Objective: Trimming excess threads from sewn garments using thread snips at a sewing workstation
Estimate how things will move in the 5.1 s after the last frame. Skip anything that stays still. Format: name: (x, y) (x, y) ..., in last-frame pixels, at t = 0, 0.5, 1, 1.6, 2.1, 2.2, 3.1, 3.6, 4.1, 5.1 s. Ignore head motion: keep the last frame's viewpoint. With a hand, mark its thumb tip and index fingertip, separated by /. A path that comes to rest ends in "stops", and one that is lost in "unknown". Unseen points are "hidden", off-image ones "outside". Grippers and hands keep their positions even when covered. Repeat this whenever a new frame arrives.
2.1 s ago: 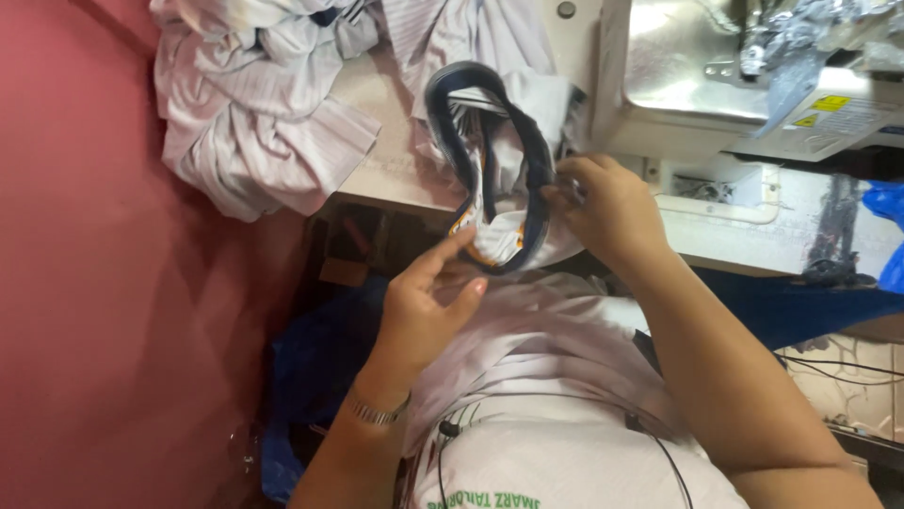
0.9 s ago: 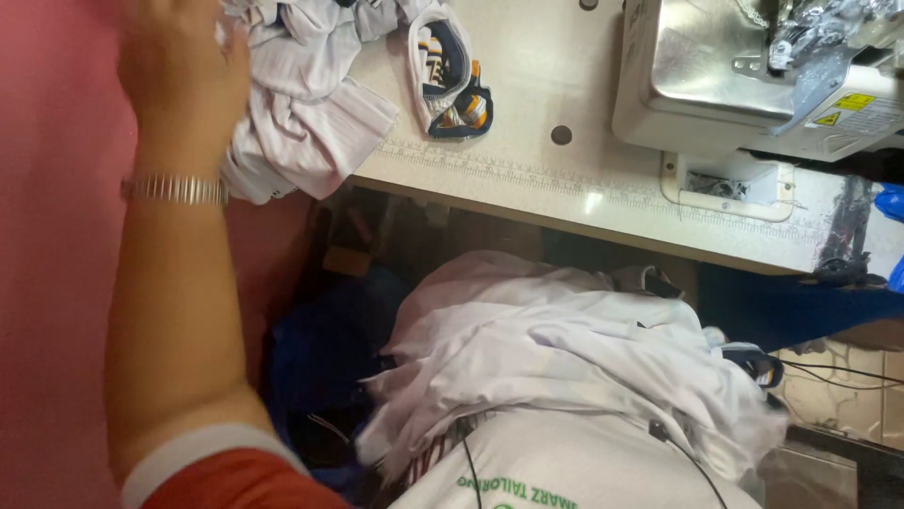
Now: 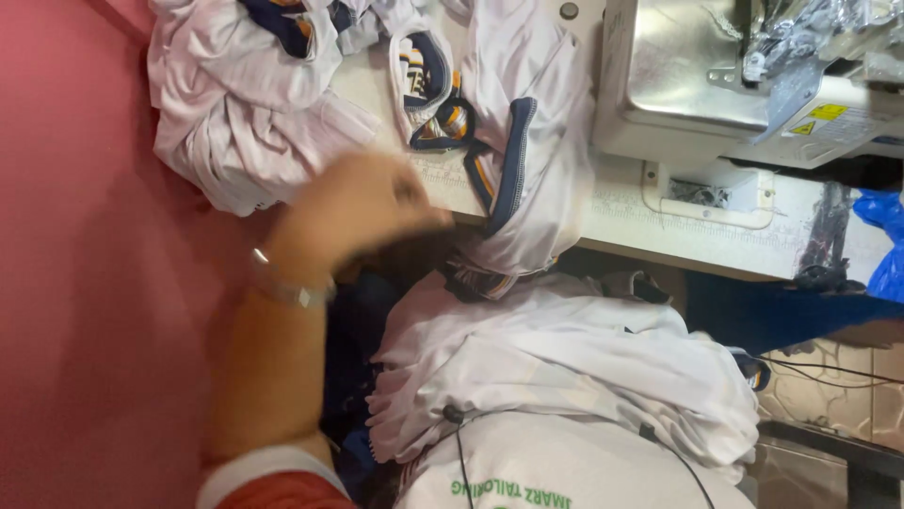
white jersey with navy trim: (530, 134) (456, 137) (467, 112) (523, 100) (523, 102) (525, 103) (527, 110) (527, 110) (530, 111) (535, 109)
black thread snips: hidden (871, 281) (830, 229) (645, 228) (631, 231) (623, 228) (618, 230) (619, 230) (620, 228) (638, 152)
left hand: (446, 200)/(423, 192) (402, 28)/(390, 55) (434, 107)/(430, 85) (584, 192)/(553, 157) (580, 191)/(576, 131) (584, 197)/(585, 131) (593, 210)/(605, 128) (587, 207)/(602, 116) (590, 208)/(608, 115) (583, 193)/(602, 122)

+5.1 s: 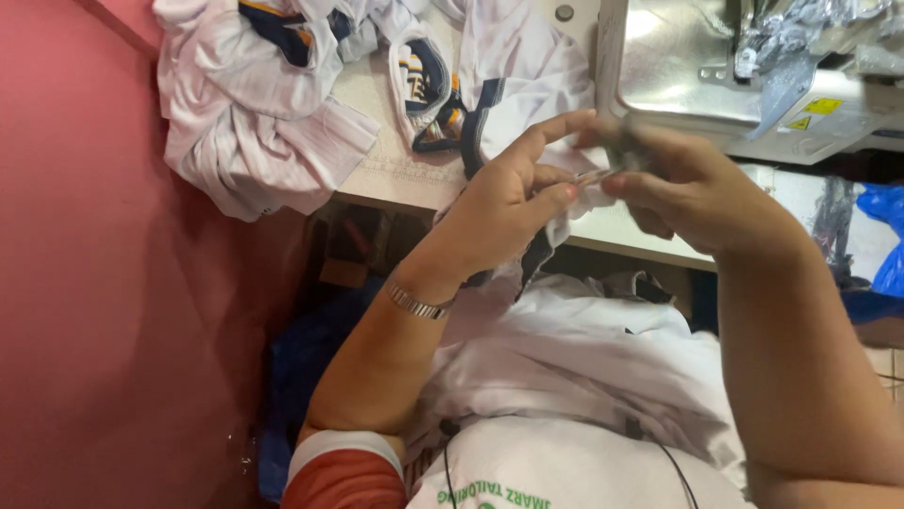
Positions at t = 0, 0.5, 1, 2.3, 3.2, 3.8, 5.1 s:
white jersey with navy trim: (523, 106) (353, 78) hidden (590, 157) (569, 124) (570, 122) (583, 106)
black thread snips: (624, 146) (487, 37) (672, 30) (762, 186) (775, 177) (773, 179) (870, 156)
left hand: (570, 186)/(588, 117) (322, 74)/(359, 73) unknown
right hand: (614, 182)/(586, 129) (462, 97)/(456, 80) (596, 82)/(596, 74) (721, 174)/(715, 202) (729, 169)/(716, 165) (730, 171)/(717, 166) (817, 147)/(776, 155)

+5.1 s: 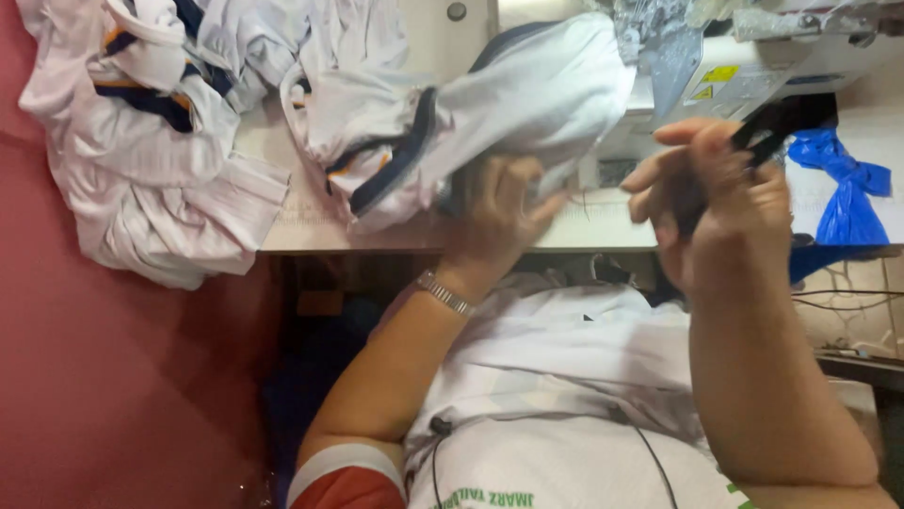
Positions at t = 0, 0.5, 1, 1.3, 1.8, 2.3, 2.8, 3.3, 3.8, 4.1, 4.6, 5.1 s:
white jersey with navy trim: (473, 120) (480, 133) (495, 124) (487, 101) (471, 95) (465, 84) (487, 148) (514, 144) (488, 109) (490, 103) (484, 118) (493, 121)
black thread snips: (756, 139) (657, 219) (687, 243) (665, 202) (657, 109) (658, 89) (657, 306) (685, 313) (681, 219) (659, 222) (618, 228) (691, 280)
left hand: (560, 197)/(533, 180) (590, 215)/(598, 207) (626, 187)/(629, 174) (605, 147)/(613, 144) (383, 156)/(393, 162) (464, 154)/(458, 128) (600, 261)/(575, 279) (598, 241)/(612, 251) (602, 155)/(600, 174) (478, 197)/(508, 156) (519, 221)/(526, 215) (598, 180)/(615, 184)
right hand: (698, 139)/(668, 145) (617, 174)/(615, 173) (665, 211)/(657, 204) (643, 166)/(649, 171) (589, 102)/(593, 96) (599, 87)/(606, 78) (625, 273)/(600, 245) (651, 274)/(634, 266) (641, 177)/(630, 189) (624, 137)/(622, 135) (578, 196)/(571, 191) (677, 236)/(650, 240)

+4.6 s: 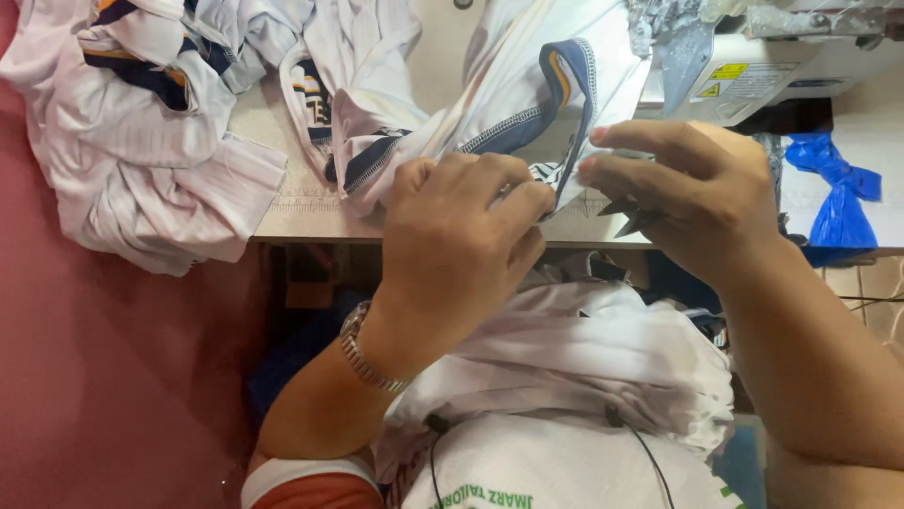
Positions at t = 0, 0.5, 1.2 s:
white jersey with navy trim: (501, 99) (506, 105) (486, 83)
black thread snips: (631, 215) (699, 270) hidden
left hand: (532, 206)/(541, 199) (609, 169)/(628, 172) (610, 94)/(610, 115)
right hand: (592, 183)/(586, 177) (686, 226)/(659, 230) (655, 145)/(653, 147)

